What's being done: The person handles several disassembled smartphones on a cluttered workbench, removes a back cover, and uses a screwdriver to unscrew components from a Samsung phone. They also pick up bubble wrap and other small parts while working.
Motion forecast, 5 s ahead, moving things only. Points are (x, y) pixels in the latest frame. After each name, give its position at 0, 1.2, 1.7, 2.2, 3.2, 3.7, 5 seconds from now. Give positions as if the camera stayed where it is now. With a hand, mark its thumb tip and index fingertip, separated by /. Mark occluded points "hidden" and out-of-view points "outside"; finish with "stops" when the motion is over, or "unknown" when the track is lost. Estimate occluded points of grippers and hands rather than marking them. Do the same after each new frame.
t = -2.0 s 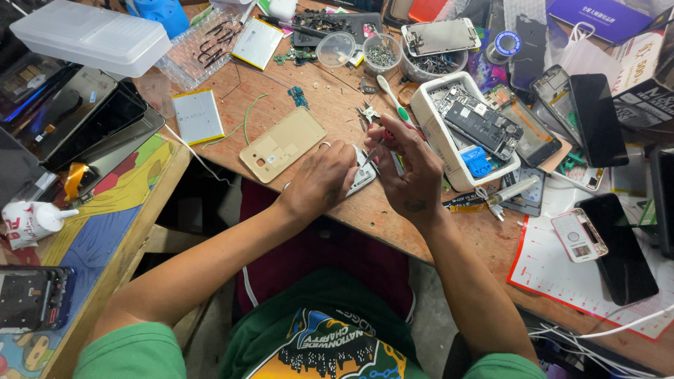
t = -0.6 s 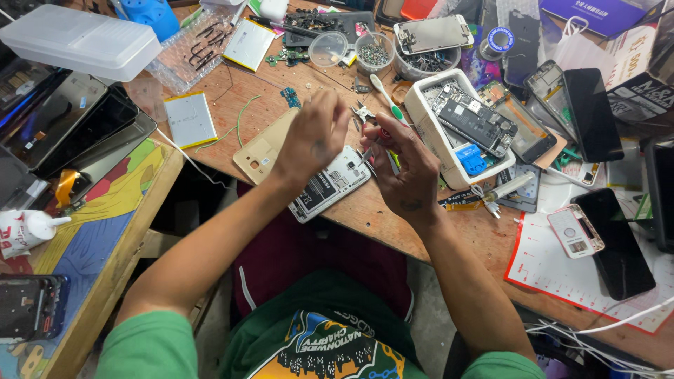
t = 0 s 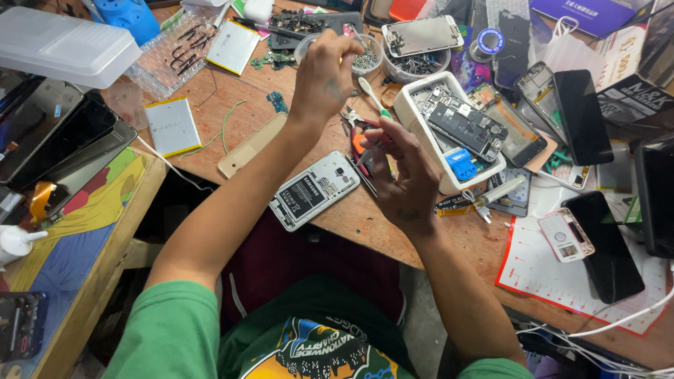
red-handled precision screwdriver: (374, 145) (370, 144) (366, 145) (365, 148) (364, 149) (363, 157) (364, 157)
left hand: (356, 49)/(362, 50) (328, 161)/(325, 165) (343, 201)/(332, 181) (340, 191)/(333, 168) stops
right hand: (372, 150)/(382, 119) (371, 146)/(383, 117) (365, 150)/(370, 123) (365, 150)/(372, 125) (362, 149)/(370, 125) (347, 161)/(358, 128) (356, 155)/(362, 134)

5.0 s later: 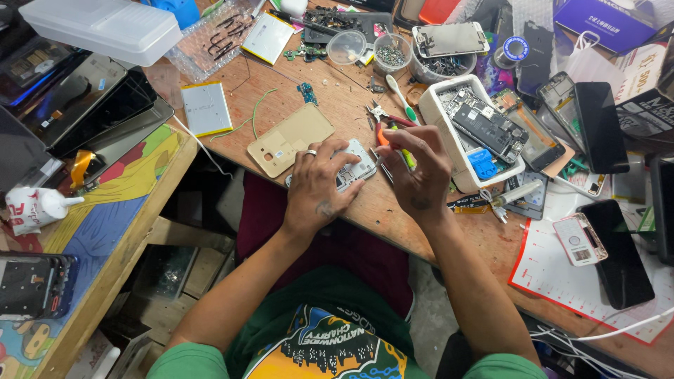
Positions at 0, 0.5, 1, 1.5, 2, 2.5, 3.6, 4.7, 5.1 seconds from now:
red-handled precision screwdriver: (391, 149) (390, 150) (390, 148) (391, 145) (394, 140) (392, 138) (416, 140) (427, 139) (411, 139)
left hand: (362, 185)/(356, 162) (362, 184)/(356, 162) (361, 183)/(356, 162) (375, 174)/(373, 161) (375, 169)/(371, 165) (373, 167)/(372, 162) (373, 167)/(369, 162) (379, 58)/(383, 56) (353, 186)/(343, 143)
right hand: (382, 148)/(390, 127) (383, 147)/(390, 126) (387, 146)/(390, 125) (389, 145)/(394, 119) (390, 142)/(396, 115) (386, 145)/(394, 115) (419, 134)/(432, 108) (431, 132)/(446, 108) (412, 137)/(426, 113)

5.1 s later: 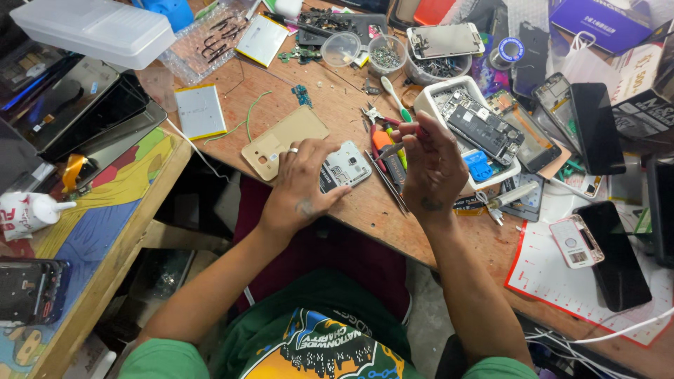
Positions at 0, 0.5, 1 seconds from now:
red-handled precision screwdriver: (405, 141) (390, 148) (379, 154)
left hand: (348, 188)/(338, 145) (350, 201)/(341, 148) (341, 209)/(327, 155)
right hand: (407, 139)/(421, 115) (391, 149)/(402, 124) (383, 157)/(389, 136)

